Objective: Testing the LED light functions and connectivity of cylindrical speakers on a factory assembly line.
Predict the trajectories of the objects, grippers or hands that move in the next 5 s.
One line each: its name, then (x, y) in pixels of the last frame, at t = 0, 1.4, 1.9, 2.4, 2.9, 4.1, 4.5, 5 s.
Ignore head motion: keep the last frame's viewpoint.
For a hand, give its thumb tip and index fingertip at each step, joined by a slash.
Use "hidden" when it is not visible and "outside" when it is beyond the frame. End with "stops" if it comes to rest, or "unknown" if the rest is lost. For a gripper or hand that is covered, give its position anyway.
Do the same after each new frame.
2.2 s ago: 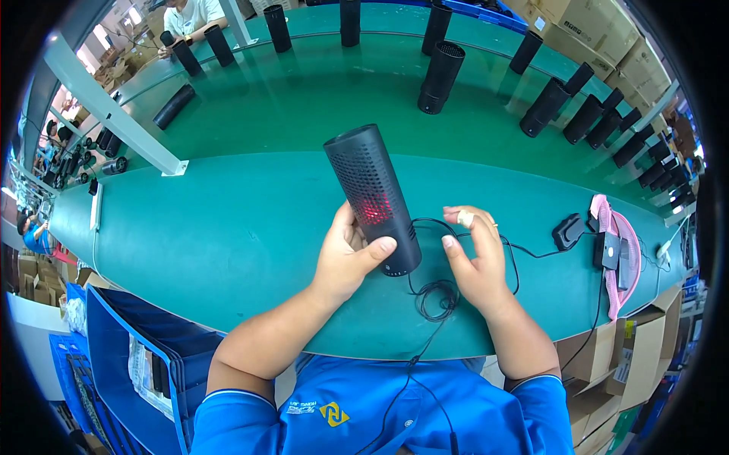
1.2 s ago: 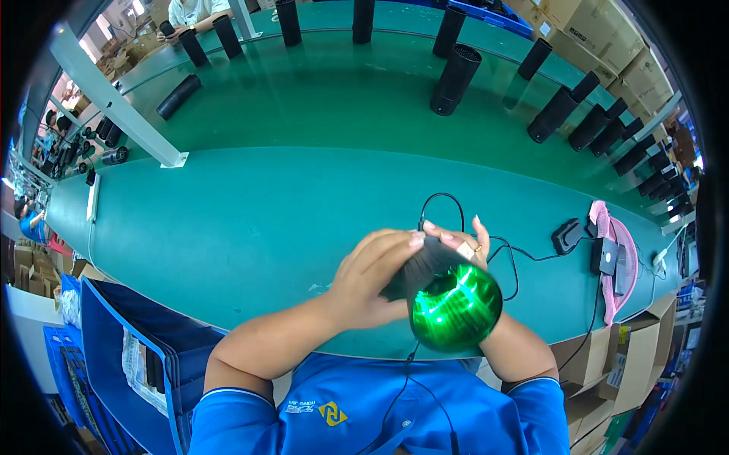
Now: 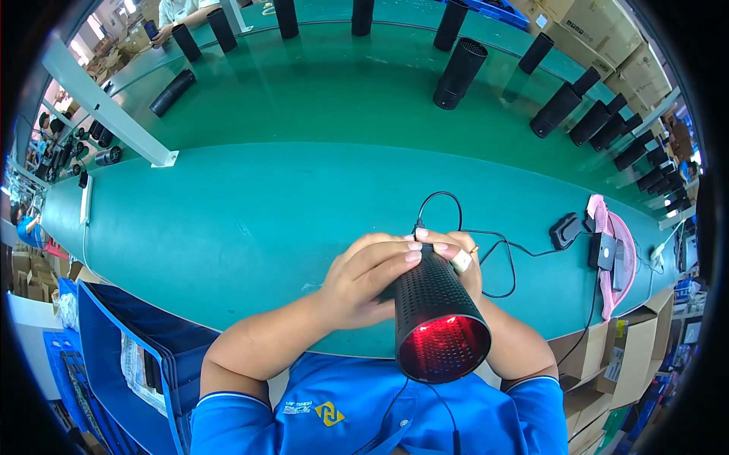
black cylindrical perforated speaker: (437, 315) (437, 299) (438, 298) (436, 286) (436, 289) (362, 196) (373, 209) (412, 300)
left hand: (409, 288)/(420, 254) (408, 287)/(417, 249) (403, 286)/(415, 249) (402, 285)/(411, 244) (402, 283)/(410, 244) (388, 255)/(361, 199) (394, 265)/(370, 209) (392, 285)/(389, 242)

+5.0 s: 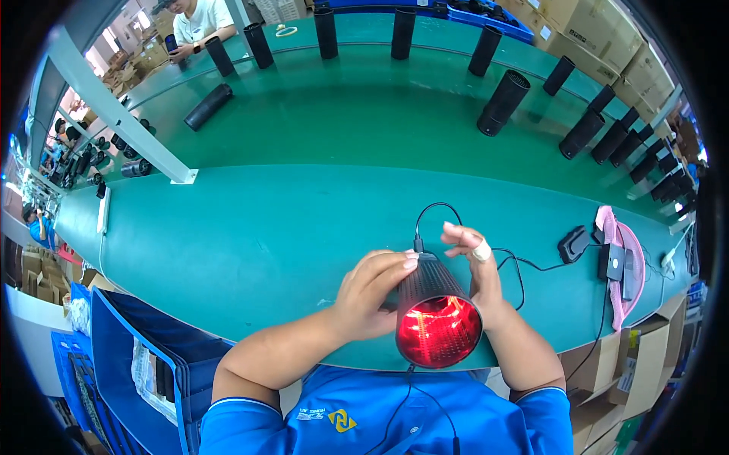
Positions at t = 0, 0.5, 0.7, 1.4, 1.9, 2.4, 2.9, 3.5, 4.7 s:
black cylindrical perforated speaker: (435, 311) (440, 322) (442, 326) (384, 322) (429, 347) (447, 341) (436, 331) (353, 227) (376, 235)
black USB power cable: (505, 251) (505, 251) (505, 251) (505, 251) (505, 251) (505, 251) (505, 251) (491, 246) (485, 234)
coiled black audio cable: hidden hidden hidden (425, 347) hidden hidden hidden (424, 299) (413, 311)
left hand: (417, 298)/(416, 259) (417, 302)/(421, 273) (416, 303)/(421, 276) (405, 305)/(394, 267) (415, 319)/(420, 288) (418, 314)/(425, 285) (415, 312)/(420, 275) (379, 261)/(368, 210) (387, 258)/(389, 228)
right hand: (432, 292)/(451, 237) (423, 293)/(433, 256) (422, 291)/(434, 255) (425, 294)/(422, 277) (434, 293)/(418, 276) (434, 291)/(420, 266) (429, 286)/(416, 274) (425, 294)/(416, 281) (415, 295)/(420, 293)

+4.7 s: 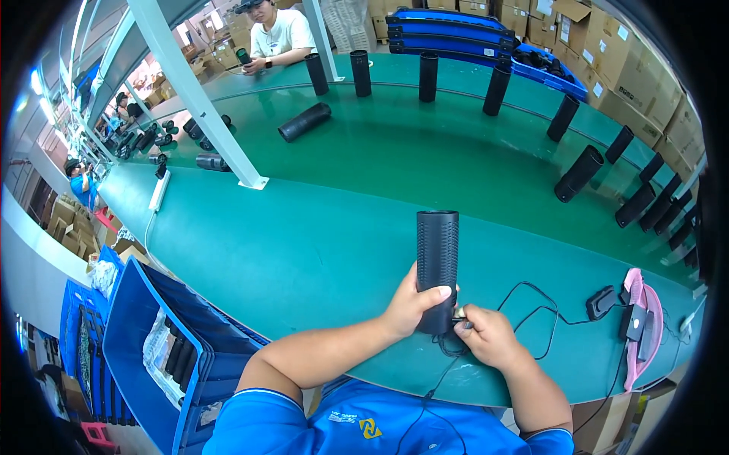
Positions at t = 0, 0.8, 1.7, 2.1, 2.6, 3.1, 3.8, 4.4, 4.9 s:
black cylindrical perforated speaker: (436, 271) (437, 131) (475, 139) stops
black cylindrical perforated speaker: (304, 122) (304, 122) (304, 122) (304, 122) (313, 121) (369, 198) (423, 243) (417, 288) (412, 240)
black USB power cable: (526, 284) (559, 286) (558, 286) (553, 284) (548, 283) (544, 278) (528, 284) stops
coiled black audio cable: (453, 344) (499, 309) (491, 310) (485, 306) (482, 304) (495, 310) (474, 337) (466, 359) (473, 337)
left hand: (443, 293)/(447, 267) (456, 155)/(446, 137) (467, 266)/(470, 259) (353, 134)/(350, 99) (309, 141)/(293, 125) (344, 216)/(372, 212) (417, 278)/(436, 253) (427, 322)/(435, 263) (419, 281)/(427, 250)
right hand: (458, 330)/(462, 329) (548, 261)/(538, 262) (536, 263)/(526, 262) (533, 258)/(526, 257) (536, 261)/(531, 258) (523, 267)/(501, 268) (463, 300)/(454, 315) (451, 310)/(448, 325) (457, 312)/(453, 307)

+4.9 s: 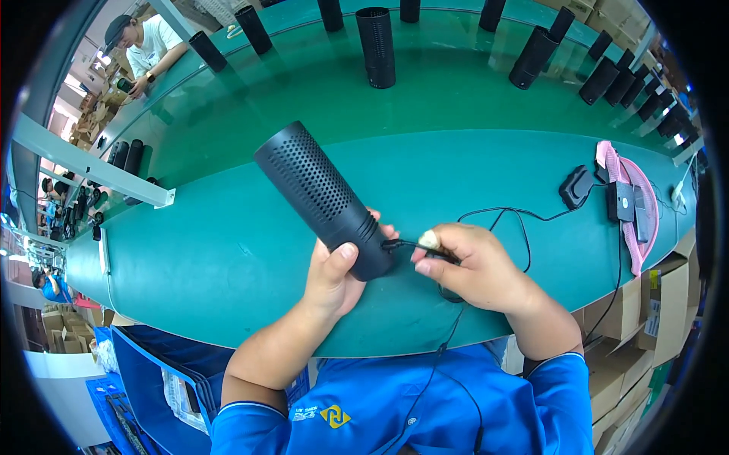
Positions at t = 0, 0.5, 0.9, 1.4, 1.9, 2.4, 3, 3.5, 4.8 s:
black cylindrical perforated speaker: (326, 201) (327, 205) (328, 207) (347, 213) (340, 205) (342, 210) (404, 300) (415, 302) (413, 302)
black USB power cable: (499, 209) (497, 208) (496, 209) (490, 214) (491, 213) (480, 212) stops
coiled black audio cable: (452, 293) (453, 316) (453, 320) (438, 341) (434, 294) (445, 324) hidden hidden hidden
right hand: (422, 266)/(415, 262) (413, 268)/(406, 224) (412, 268)/(415, 264) (407, 294)/(420, 300) (421, 275)/(423, 268) (398, 275)/(395, 211) (404, 274)/(392, 224) (401, 263)/(394, 227) (400, 260)/(393, 228)

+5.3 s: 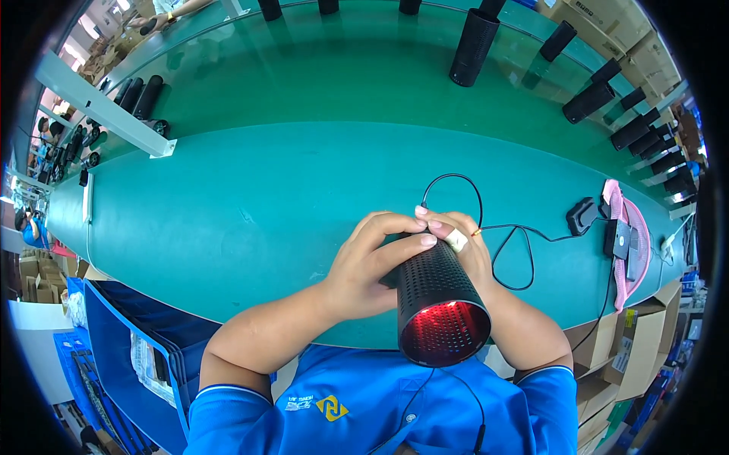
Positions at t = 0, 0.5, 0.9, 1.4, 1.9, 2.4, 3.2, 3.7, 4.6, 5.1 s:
black cylindrical perforated speaker: (439, 299) (437, 298) (438, 300) (432, 295) (380, 315) (432, 327) (439, 322) (392, 292) (363, 207) (329, 183)
black USB power cable: (508, 225) (508, 225) (508, 225) (508, 225) (508, 225) (508, 225) (508, 225) (508, 225) (524, 215) (525, 216)
coiled black audio cable: hidden hidden hidden hidden (441, 324) hidden hidden (435, 343) (416, 294) (416, 294)

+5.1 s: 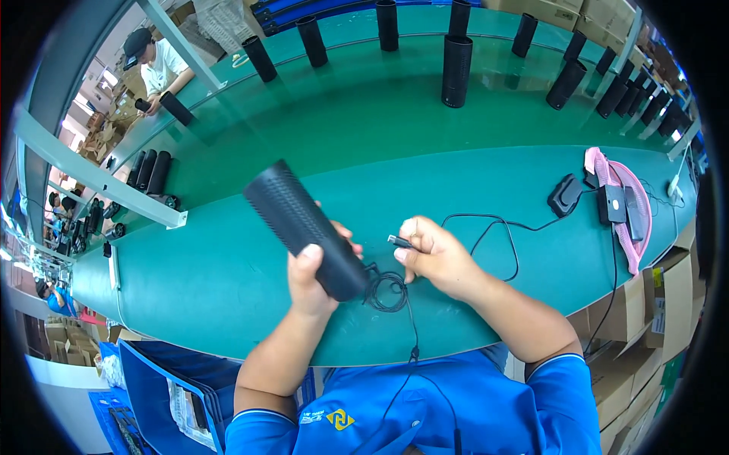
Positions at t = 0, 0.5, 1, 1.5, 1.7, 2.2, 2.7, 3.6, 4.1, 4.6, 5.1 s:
black cylindrical perforated speaker: (306, 231) (363, 203) (315, 90) (325, 94) stops
black cylindrical perforated speaker: (165, 201) (165, 201) (165, 201) (165, 201) (153, 198) (170, 149) (326, 207) (313, 236) (316, 268) (308, 234) (301, 232)
black USB power cable: (490, 216) (499, 214) (516, 216) (501, 204) (495, 204) (505, 220) (469, 219) (467, 222) stops
coiled black audio cable: (387, 291) (400, 299) (461, 246) (452, 257) (445, 256) (438, 260) (428, 297) (426, 308) (429, 333) (423, 310) (424, 305)
left hand: (303, 245)/(309, 202) (371, 229)/(374, 176) (330, 101)/(307, 89) (199, 167)/(179, 158) (156, 202)/(142, 203) (195, 171)/(201, 161) (341, 242)/(356, 201) (328, 272)/(331, 206) (360, 300)/(322, 225) (319, 245)/(328, 218) (327, 257)/(327, 221)
right hand: (404, 242)/(398, 235) (404, 270)/(412, 260) (476, 183)/(466, 187) (456, 200)/(454, 206) (449, 199)/(447, 204) (446, 214)/(447, 218) (414, 250)/(409, 262) (395, 275)/(400, 295) (388, 281)/(392, 289) (393, 272)/(386, 235) (392, 274)/(388, 255)

